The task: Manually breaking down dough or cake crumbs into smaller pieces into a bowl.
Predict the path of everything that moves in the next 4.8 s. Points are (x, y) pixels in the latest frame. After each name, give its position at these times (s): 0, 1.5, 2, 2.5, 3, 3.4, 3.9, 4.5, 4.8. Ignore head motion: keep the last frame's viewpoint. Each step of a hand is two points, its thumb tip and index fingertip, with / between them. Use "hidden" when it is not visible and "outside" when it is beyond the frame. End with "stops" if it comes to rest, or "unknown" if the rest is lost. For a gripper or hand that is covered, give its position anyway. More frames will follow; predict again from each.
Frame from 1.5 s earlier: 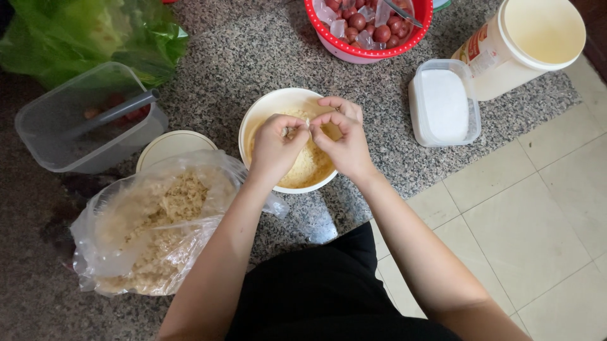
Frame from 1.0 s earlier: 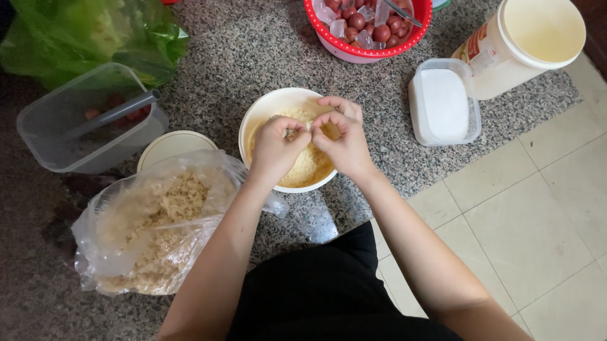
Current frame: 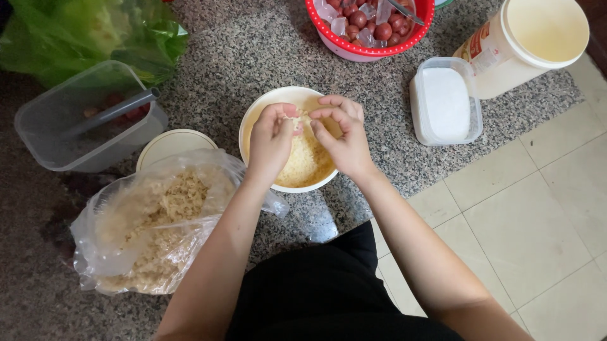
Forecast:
small pale clump of crumbs: (292, 118) (304, 122) (303, 122) (303, 123) (303, 120) (299, 120) (303, 120) stops
left hand: (289, 117)/(293, 112) (301, 127)/(299, 110) (302, 128)/(299, 109) (305, 128)/(300, 108) (304, 126)/(297, 106) (303, 125)/(296, 107) (304, 126)/(298, 109) (308, 127)/(306, 123) (307, 128)/(304, 123)
right hand: (314, 126)/(313, 119) (316, 131)/(320, 122) (321, 127)/(323, 122) (315, 129)/(318, 126) (316, 131)/(320, 123) (321, 129)/(324, 126) (314, 135)/(316, 128) stops

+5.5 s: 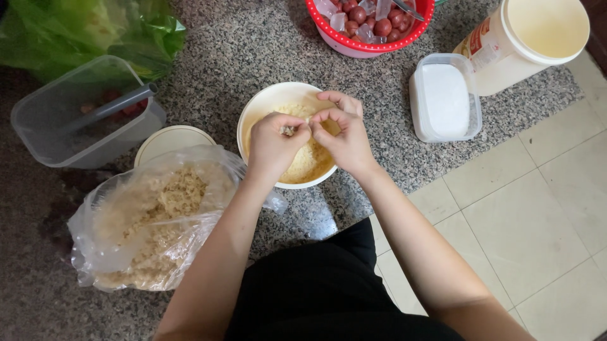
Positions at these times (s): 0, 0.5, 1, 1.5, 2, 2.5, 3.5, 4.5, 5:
left hand: (307, 128)/(303, 122) (303, 123)/(299, 118) (307, 128)/(301, 122) (306, 127)/(302, 122) (300, 122)/(299, 103) (302, 121)/(297, 99) (303, 123)/(298, 101) (276, 100)/(288, 93) (287, 107)/(290, 84)

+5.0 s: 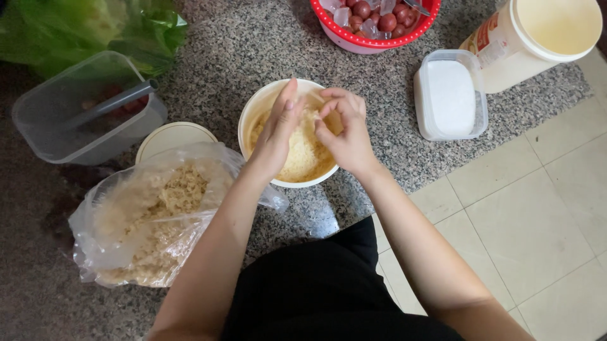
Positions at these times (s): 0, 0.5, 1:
left hand: (288, 103)/(292, 79) (285, 124)/(284, 104) (150, 198)/(149, 192)

